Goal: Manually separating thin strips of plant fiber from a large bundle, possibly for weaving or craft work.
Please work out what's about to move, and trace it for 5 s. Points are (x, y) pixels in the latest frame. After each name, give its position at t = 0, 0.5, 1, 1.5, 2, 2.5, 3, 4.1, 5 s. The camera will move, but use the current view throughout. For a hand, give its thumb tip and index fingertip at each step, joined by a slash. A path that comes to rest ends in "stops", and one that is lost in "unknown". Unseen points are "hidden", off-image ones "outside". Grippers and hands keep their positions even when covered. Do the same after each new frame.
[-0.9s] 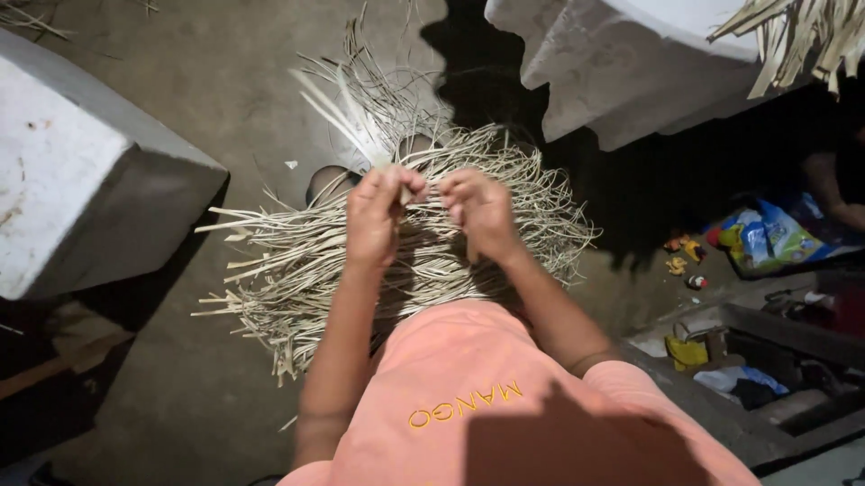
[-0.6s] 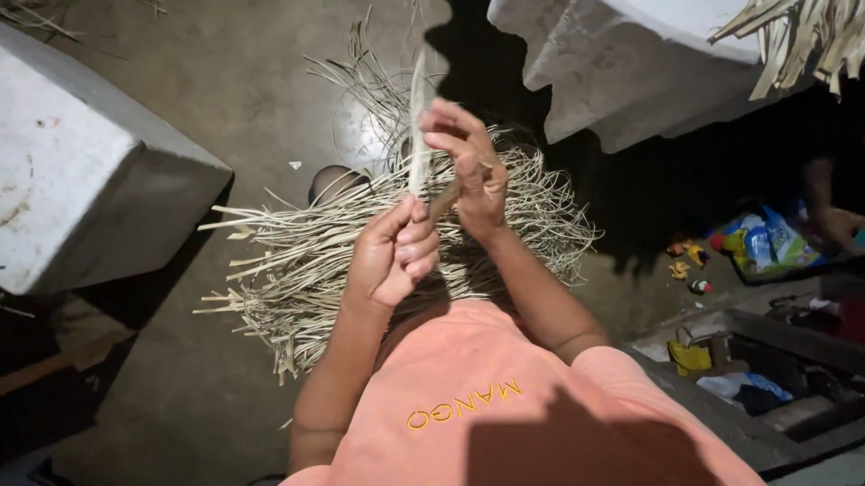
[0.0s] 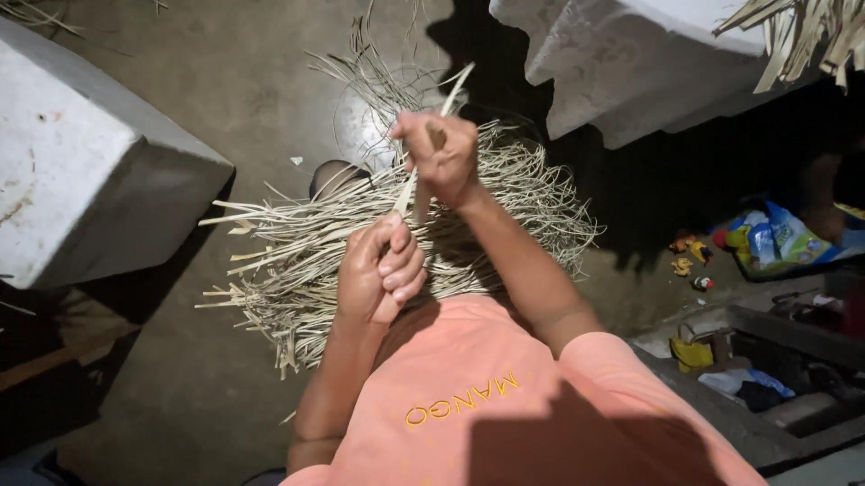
bunch of long pale fiber strips: (420, 162) (386, 193) (327, 203) (391, 169) (381, 180) (402, 195) (397, 211) (399, 150) (409, 153)
small brown splitting tool: (426, 182) (458, 162) (499, 152) hidden hidden hidden hidden hidden hidden
left hand: (389, 222)/(387, 248) (272, 303)/(267, 335) (58, 357)/(62, 370) (370, 198)/(390, 194) (408, 216)/(402, 210) (400, 229)/(393, 245) (367, 262)/(337, 239) (408, 202)/(394, 184) (418, 204)/(404, 187)
right hand: (404, 127)/(397, 141) (463, 74)/(449, 95) (517, 64)/(502, 83) (416, 125)/(435, 150) (391, 178)/(389, 167) (380, 145)/(400, 164) (409, 116)/(431, 134) (402, 139)/(422, 150) (411, 138)/(431, 157)

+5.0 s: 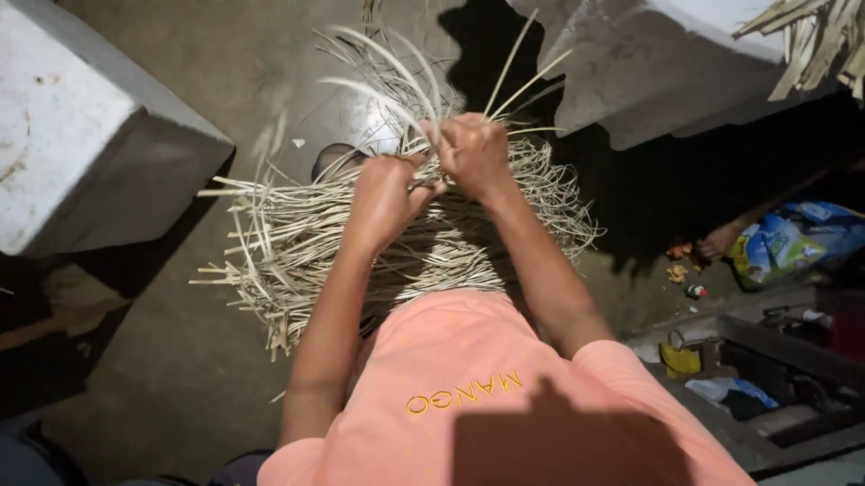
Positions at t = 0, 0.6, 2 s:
bunch of long pale fiber strips: (427, 139) (390, 179) (415, 145)
small brown splitting tool: hidden (510, 175) (431, 232)
left hand: (433, 191)/(419, 173) (416, 230)/(403, 247) (403, 226)/(390, 245)
right hand: (430, 123)/(448, 145) (477, 78)/(485, 104) (383, 181)/(423, 206)

